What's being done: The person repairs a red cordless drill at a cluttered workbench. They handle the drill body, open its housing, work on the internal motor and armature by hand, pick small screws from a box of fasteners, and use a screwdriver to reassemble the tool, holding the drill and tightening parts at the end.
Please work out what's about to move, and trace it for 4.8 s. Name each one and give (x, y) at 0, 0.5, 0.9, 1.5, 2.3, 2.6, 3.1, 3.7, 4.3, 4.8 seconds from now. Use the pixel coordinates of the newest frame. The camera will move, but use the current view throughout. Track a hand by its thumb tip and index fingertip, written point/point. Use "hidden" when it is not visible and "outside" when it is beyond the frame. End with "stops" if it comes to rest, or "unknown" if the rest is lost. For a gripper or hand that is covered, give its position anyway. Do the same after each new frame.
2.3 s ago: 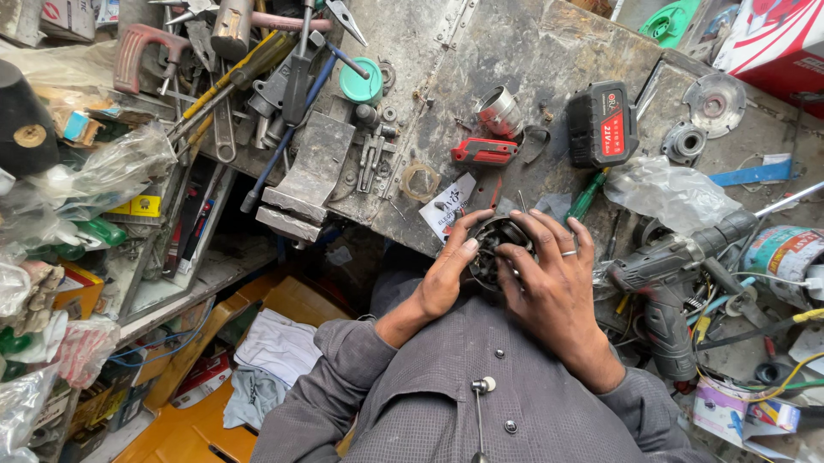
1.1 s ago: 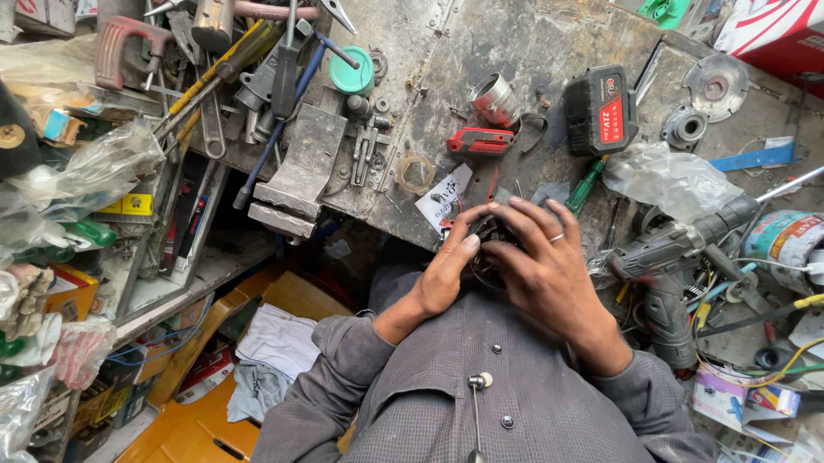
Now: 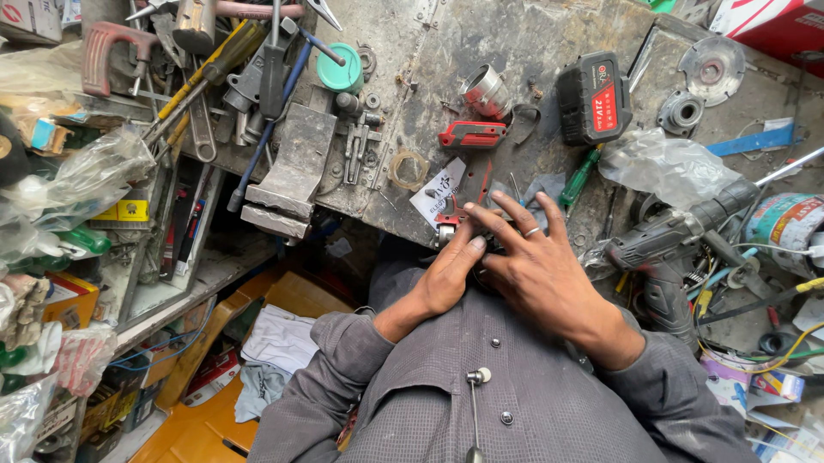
round black tin of fasteners: (492, 247) (499, 238) (498, 234) (505, 238) (500, 238) (501, 247) (507, 240) (513, 246) (511, 247) (520, 247)
small flat metal disc: hidden hidden hidden hidden hidden hidden (496, 226) (501, 247) (496, 262) (502, 268)
left hand: (479, 241)/(496, 209) (465, 227)/(486, 197) (460, 227)/(476, 193) (475, 235)/(485, 200) (464, 238)/(478, 200) (455, 257)/(469, 207) (474, 221)/(496, 203) (484, 232)/(500, 206) (502, 255)/(505, 208) (509, 267)/(512, 209)
right hand: (489, 280)/(484, 267) (529, 246)/(533, 225) (539, 254)/(543, 236) (529, 271)/(510, 251) (516, 267)/(510, 251) (525, 264)/(544, 227) (528, 250)/(542, 222) (517, 269)/(522, 246) (536, 254)/(535, 223) (531, 268)/(524, 243)

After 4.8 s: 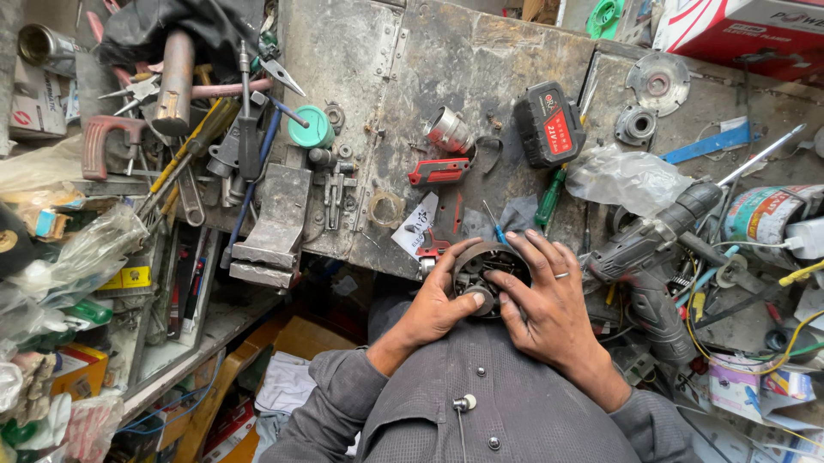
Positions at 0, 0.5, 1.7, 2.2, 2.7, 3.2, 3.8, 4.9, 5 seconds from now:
right hand: (501, 298)/(491, 274) (504, 303)/(492, 275) (509, 301)/(493, 271) (527, 295)/(518, 266) (511, 310)/(486, 276) (519, 300)/(507, 267) (515, 293)/(516, 271) (526, 301)/(518, 271) (529, 297)/(515, 267)

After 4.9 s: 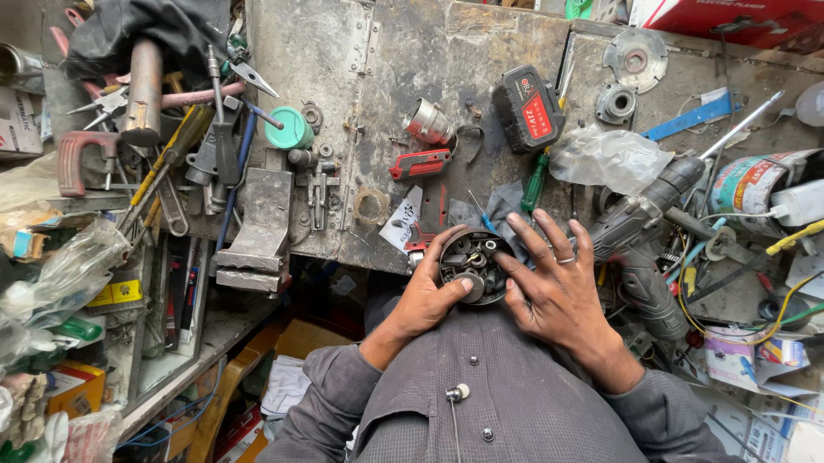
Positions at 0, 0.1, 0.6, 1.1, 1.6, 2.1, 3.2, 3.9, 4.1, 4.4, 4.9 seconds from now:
round black tin of fasteners: (475, 266) (474, 267) (475, 269) (469, 265) (490, 274) (583, 325) (699, 317) (732, 303) stops
red cordless drill body: (427, 203) (427, 203) (427, 203) (427, 203) (427, 203) (427, 203) (428, 224) (432, 228) (434, 229) (430, 237) (420, 219)
small flat metal disc: (469, 287) (468, 287) (466, 289) (462, 270) (486, 277) (582, 323) hidden hidden hidden hidden hidden
left hand: (470, 284)/(466, 228) (468, 284)/(464, 228) (468, 286)/(465, 229) (464, 259)/(462, 227) (493, 296)/(489, 237) (497, 304)/(503, 252) (452, 268)/(452, 243) (454, 271)/(453, 246) (455, 275)/(457, 250) (423, 250)/(415, 228) (444, 236)/(407, 204)
right hand: (510, 284)/(500, 255) (512, 280)/(496, 251) (531, 283)/(512, 255) (495, 271)/(503, 232) (522, 276)/(520, 248) (618, 350)/(621, 320) (710, 336)/(709, 336) (688, 351)/(697, 342) (656, 343)/(662, 334) (658, 329)/(659, 317) (668, 365)/(693, 374)

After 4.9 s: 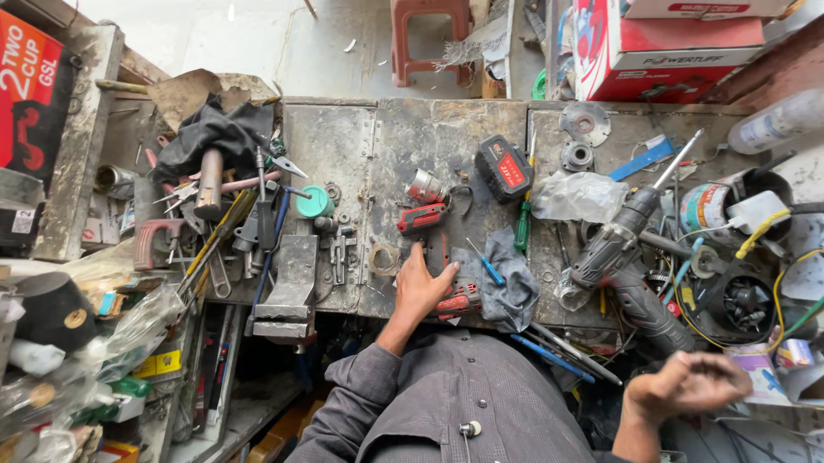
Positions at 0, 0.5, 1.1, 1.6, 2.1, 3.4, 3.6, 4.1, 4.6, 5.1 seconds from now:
black and red battery pack: (503, 168) (496, 154) (623, 94) (638, 121) stops
red cordless drill body: (434, 252) (436, 251) (440, 242) (441, 238) (464, 234) (460, 242) stops
silver and red gearbox housing: (429, 188) (429, 188) (429, 188) (429, 188) (429, 188) (491, 161) (491, 162) (494, 171) stops
left hand: (456, 264)/(421, 241) (452, 256)/(428, 239) (456, 244)/(433, 235) (456, 242)/(436, 229) (469, 244)/(452, 224) (409, 224)/(408, 218) (405, 200)/(403, 200) (404, 193)/(408, 189) (402, 194)/(408, 186) (442, 193)/(435, 190)
right hand: (683, 355)/(709, 359) (476, 168)/(510, 116) (593, 101)/(642, 53) (599, 115)/(660, 67) (493, 135)/(501, 99) (469, 175)/(488, 134) (471, 171)/(494, 128) (548, 177)/(560, 148) (608, 224)/(616, 210) (610, 227)/(616, 215)

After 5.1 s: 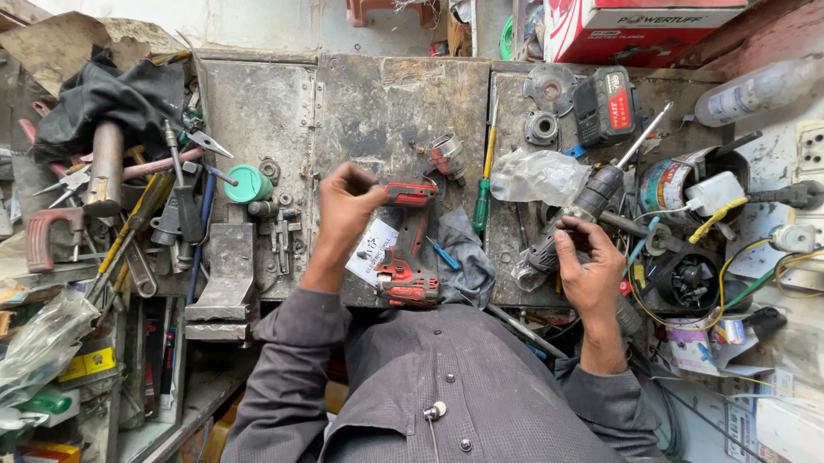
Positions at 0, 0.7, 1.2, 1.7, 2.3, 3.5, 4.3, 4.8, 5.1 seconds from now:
red cordless drill body: (408, 238) (408, 238) (408, 238) (411, 236) (415, 233) (389, 235) (382, 237) stops
silver and red gearbox housing: (444, 156) (444, 156) (444, 156) (444, 156) (444, 156) (444, 167) (564, 139) (544, 141) (538, 145)
left hand: (382, 190)/(375, 187) (519, 228)/(514, 223) (487, 229)/(490, 223) (422, 257)/(400, 232) (421, 263)/(393, 239) (391, 259)/(366, 243) stops
right hand: (557, 232)/(565, 219) (581, 247)/(587, 235) (576, 245)/(581, 232) (544, 241)/(554, 225) (446, 274)/(447, 252) (416, 190)/(436, 148) (541, 158)/(571, 120) (529, 163)/(544, 119) (529, 171)/(541, 121)

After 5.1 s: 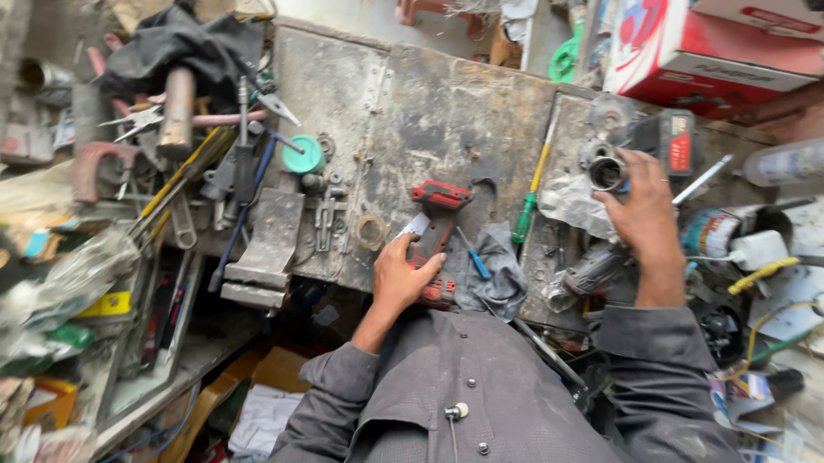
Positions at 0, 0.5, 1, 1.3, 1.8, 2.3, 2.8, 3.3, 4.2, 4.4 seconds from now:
roll of clear brownish tape: (371, 231) (376, 227) (466, 265) (479, 281) (616, 243) (638, 202) (647, 200) (635, 206) stops
grey cloth rag: (494, 271) (494, 271) (494, 271) (494, 271) (494, 271) (494, 271) (494, 271) (494, 271) (477, 275) (475, 280)
left hand: (442, 257)/(417, 238) (394, 245)/(360, 211) (458, 273)/(462, 238) (485, 281)/(481, 252) (434, 258)/(420, 237) (440, 263)/(419, 236) (447, 264)/(421, 233) (448, 260)/(423, 233) (434, 261)/(408, 231) (430, 263)/(405, 236)
right hand: (595, 197)/(620, 151) (616, 201)/(639, 183) (488, 293)/(506, 234) (486, 309)/(491, 267) (594, 243)/(645, 226) (602, 205)/(664, 184) (628, 194)/(668, 181) (611, 224)/(642, 211) (491, 294)/(485, 282) (487, 297)/(492, 288)

